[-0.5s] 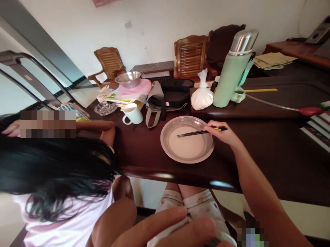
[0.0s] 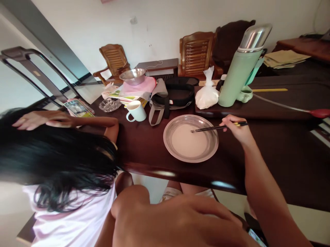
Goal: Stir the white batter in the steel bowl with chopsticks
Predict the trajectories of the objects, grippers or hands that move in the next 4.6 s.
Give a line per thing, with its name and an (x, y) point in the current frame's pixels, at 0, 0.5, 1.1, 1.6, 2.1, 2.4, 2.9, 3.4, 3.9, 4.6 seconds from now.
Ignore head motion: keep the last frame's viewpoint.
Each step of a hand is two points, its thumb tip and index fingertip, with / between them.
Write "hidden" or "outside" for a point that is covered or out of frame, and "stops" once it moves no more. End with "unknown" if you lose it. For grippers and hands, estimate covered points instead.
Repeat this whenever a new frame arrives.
pair of black chopsticks: (219, 128) (217, 132) (211, 129) (220, 129) (213, 134) (220, 129) (216, 133) (213, 134) (206, 133) (217, 133)
right hand: (218, 121)/(218, 128) (218, 123)/(217, 130) (215, 125)/(215, 130) (219, 121)/(219, 129) (215, 125)/(215, 132) (219, 122)/(219, 129) (217, 124)/(217, 131) (216, 125)/(215, 132) (211, 128)/(212, 133) (217, 123)/(218, 132)

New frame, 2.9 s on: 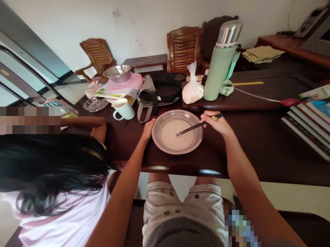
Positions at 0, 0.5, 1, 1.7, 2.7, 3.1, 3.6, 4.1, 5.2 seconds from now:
pair of black chopsticks: (199, 125) (196, 126) (190, 126) (200, 125) (191, 128) (197, 127) (193, 127) (189, 123) (196, 123)
left hand: (156, 118)/(160, 123) (155, 118)/(160, 122) (155, 119)/(160, 120) (154, 119)/(160, 119) (151, 117)/(160, 120) (150, 117)/(159, 121) (152, 117)/(158, 125) (154, 121)/(152, 128) (150, 123)/(148, 129)
right hand: (200, 116)/(200, 123) (198, 118)/(198, 124) (195, 121)/(196, 125) (199, 115)/(201, 124) (195, 121)/(197, 127) (200, 115)/(200, 123) (199, 115)/(199, 117) (194, 113)/(197, 115) (199, 110)/(200, 111)

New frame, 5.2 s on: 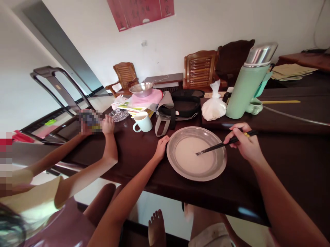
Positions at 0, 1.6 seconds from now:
pair of black chopsticks: (226, 143) (219, 143)
right hand: (230, 129)/(230, 130) (227, 132)/(222, 134)

